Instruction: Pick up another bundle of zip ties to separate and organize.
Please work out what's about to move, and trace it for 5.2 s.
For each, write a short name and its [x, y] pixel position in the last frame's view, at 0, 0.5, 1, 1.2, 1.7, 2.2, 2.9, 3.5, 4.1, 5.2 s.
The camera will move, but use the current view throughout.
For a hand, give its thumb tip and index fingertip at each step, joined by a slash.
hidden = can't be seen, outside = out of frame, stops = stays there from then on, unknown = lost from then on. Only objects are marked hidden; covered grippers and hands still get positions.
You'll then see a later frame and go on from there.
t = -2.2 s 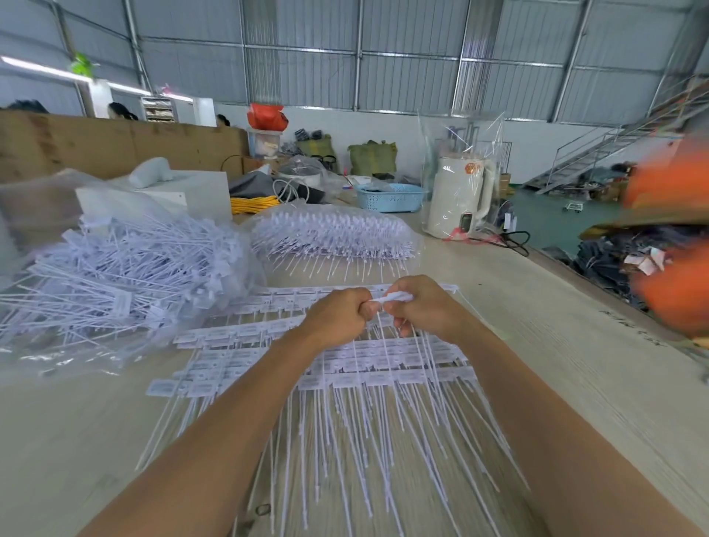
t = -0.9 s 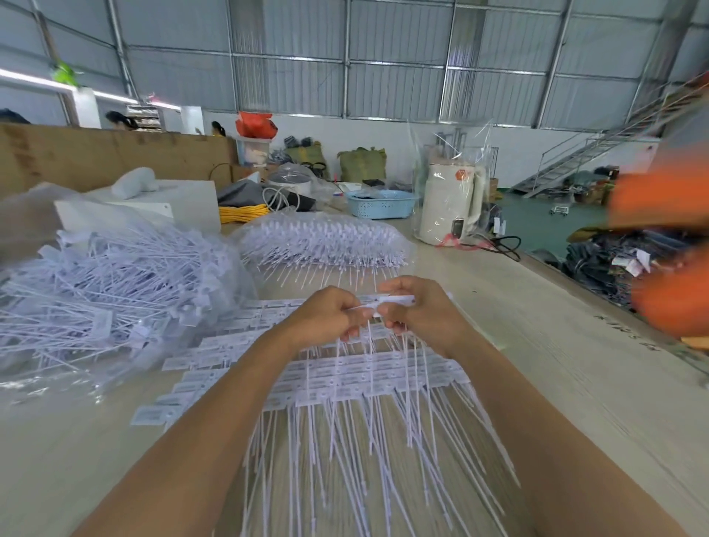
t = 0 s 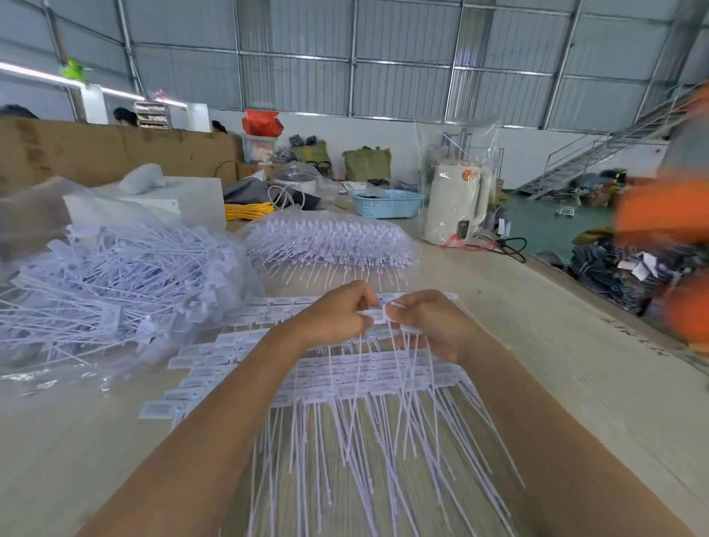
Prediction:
white zip tie bundle: [390, 322] [384, 319] [386, 313] [399, 305] [394, 319] [394, 314] [396, 309] [406, 314] [392, 318] [450, 306]
left hand: [371, 319]/[378, 306] [360, 307]/[352, 327] [372, 308]/[361, 320] [377, 299]/[376, 309] [364, 319]/[383, 305] [375, 309]/[367, 320] [364, 307]/[369, 315] [362, 333]/[381, 306] [365, 315]/[367, 316] [357, 300]/[364, 309]
right hand: [383, 311]/[386, 322] [380, 304]/[383, 308] [384, 311]/[381, 307] [407, 291]/[404, 286] [385, 303]/[390, 311] [379, 303]/[387, 299] [380, 304]/[382, 293] [391, 296]/[392, 292] [369, 316]/[376, 319] [431, 277]/[440, 283]

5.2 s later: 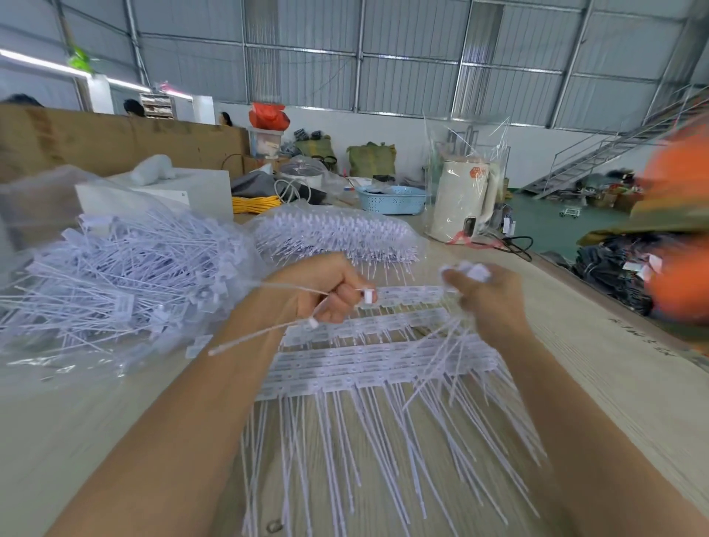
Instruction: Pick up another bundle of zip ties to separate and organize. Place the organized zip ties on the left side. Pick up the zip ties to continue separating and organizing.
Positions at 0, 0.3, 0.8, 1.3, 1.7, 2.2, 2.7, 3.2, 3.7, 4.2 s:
white zip tie bundle: [460, 301] [483, 291] [445, 295] [427, 283] [388, 288] [156, 287] [150, 288] hidden hidden hidden
white zip tie bundle: [404, 320] [404, 320] [404, 320] [404, 320] [404, 320] [404, 320] [404, 320] [404, 320] [386, 323] [406, 322]
left hand: [367, 293]/[375, 302] [379, 329]/[382, 333] [465, 335]/[449, 305] [443, 287]/[444, 276] [398, 296]/[396, 304] [132, 302]/[123, 330] [101, 268]/[112, 274] [128, 286]/[121, 277] [355, 327]/[354, 326] [422, 329]/[414, 312]
right hand: [441, 273]/[449, 278] [492, 245]/[496, 248] [438, 243]/[443, 258] [411, 240]/[412, 244] [375, 258]/[379, 249] [143, 246]/[165, 230] [187, 278]/[194, 248] [259, 273]/[252, 249] [426, 328]/[416, 326] [416, 302]/[408, 316]

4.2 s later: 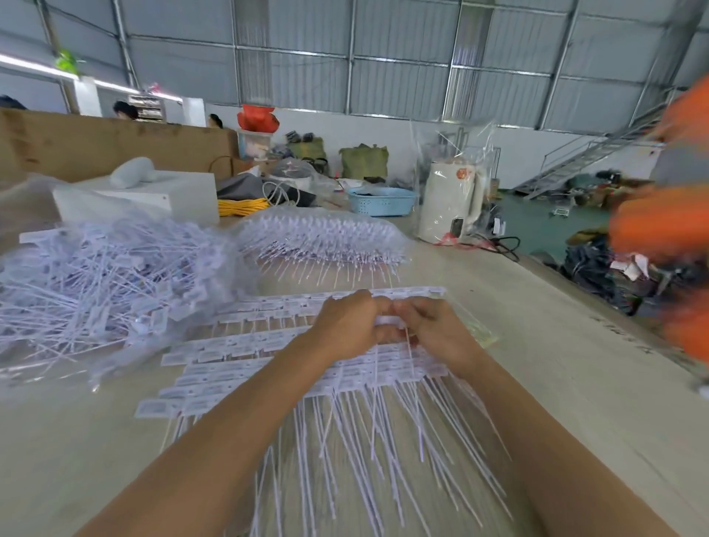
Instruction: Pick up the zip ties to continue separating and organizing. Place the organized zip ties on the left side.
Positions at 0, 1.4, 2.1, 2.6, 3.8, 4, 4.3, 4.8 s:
white zip tie bundle: [390, 324] [391, 325] [388, 317] [381, 288] [413, 303] [438, 279] [416, 258] [102, 310]
left hand: [403, 331]/[397, 314] [378, 329]/[397, 320] [382, 303]/[376, 301] [385, 277]/[379, 289] [415, 300]/[418, 322] [433, 285]/[445, 305] [376, 269]/[387, 271] outside
right hand: [398, 304]/[389, 318] [387, 315]/[389, 314] [389, 311]/[392, 316] [486, 273]/[499, 273] [422, 276]/[410, 267] [446, 250]/[429, 239] [425, 211]/[415, 203] [110, 291]/[113, 285]

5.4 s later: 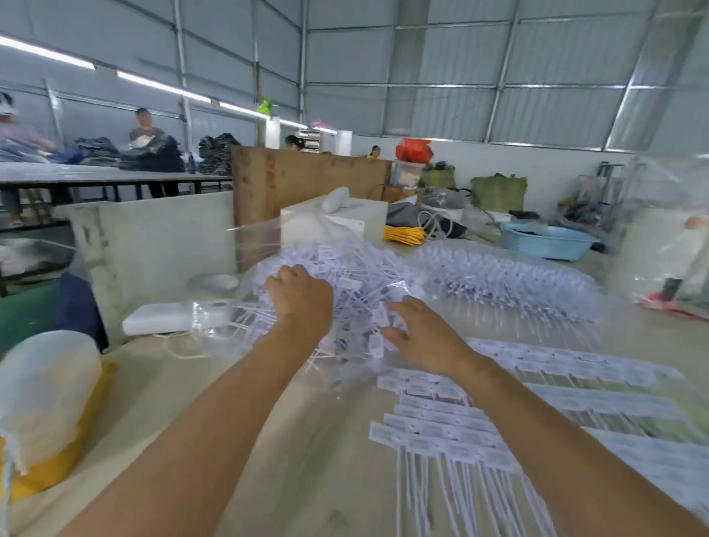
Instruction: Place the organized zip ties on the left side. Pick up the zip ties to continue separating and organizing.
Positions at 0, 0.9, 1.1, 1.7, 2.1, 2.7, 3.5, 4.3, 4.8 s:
white zip tie bundle: [532, 355] [509, 353] [504, 351] [564, 315] [516, 400] [575, 391] [632, 396] [635, 395] [648, 406]
left hand: [313, 302]/[311, 290] [544, 355]/[527, 341] [530, 342]/[513, 343] [628, 301]/[622, 316] [543, 395]/[517, 401] [661, 415]/[648, 406] [705, 390]/[690, 422] [664, 406]/[692, 414] [681, 416]/[661, 429]
right hand: [383, 323]/[386, 296] outside [703, 434]/outside outside [687, 450]/[690, 447] outside outside outside outside

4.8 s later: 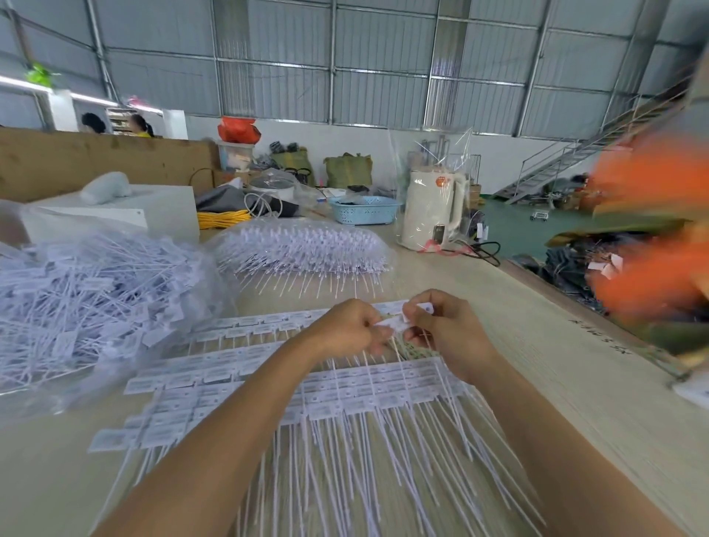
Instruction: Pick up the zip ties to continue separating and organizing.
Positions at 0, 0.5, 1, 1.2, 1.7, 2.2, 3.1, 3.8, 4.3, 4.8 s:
white zip tie bundle: [382, 329] [382, 332] [372, 331] [377, 325] [388, 330] [388, 330] [374, 324] [389, 332] [390, 329] [396, 322]
left hand: [392, 329]/[381, 344] [393, 321]/[388, 336] [388, 316]/[381, 325] [386, 312]/[391, 323] [403, 331]/[392, 314] [390, 313]/[369, 331] [378, 316]/[387, 325] [395, 335]/[380, 344] [393, 328]/[386, 334] [397, 305]/[390, 321]
right hand: [405, 309]/[406, 314] [402, 318]/[396, 326] [435, 301]/[429, 300] [485, 279]/[483, 276] [403, 316]/[405, 318] [403, 319]/[401, 320] [511, 259]/[509, 259] [399, 320]/[401, 322] [401, 321]/[397, 319] [408, 311]/[404, 310]

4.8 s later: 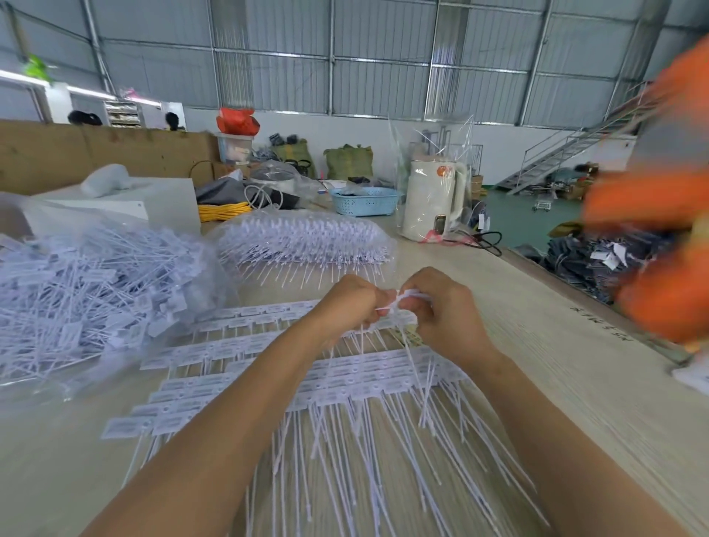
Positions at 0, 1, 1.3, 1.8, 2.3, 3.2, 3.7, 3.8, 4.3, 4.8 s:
white zip tie bundle: [397, 310] [391, 320] [394, 318] [396, 316] [401, 316] [375, 309] [388, 309] [389, 311] [391, 316] [407, 317]
left hand: [398, 293]/[391, 309] [389, 318]/[384, 295] [393, 323]/[378, 312] [387, 313]/[389, 322] [400, 301]/[393, 323] [371, 302]/[375, 311] [380, 321]/[393, 315] [377, 322]/[392, 314] [387, 328]/[389, 316] [401, 332]/[400, 313]
right hand: [409, 299]/[405, 298] [386, 309]/[389, 313] [393, 305]/[397, 312] [394, 307]/[400, 310] [402, 304]/[400, 303] [429, 279]/[427, 285] [459, 252]/[457, 249] [455, 251]/[455, 246] [454, 261]/[448, 256] [402, 306]/[399, 298]

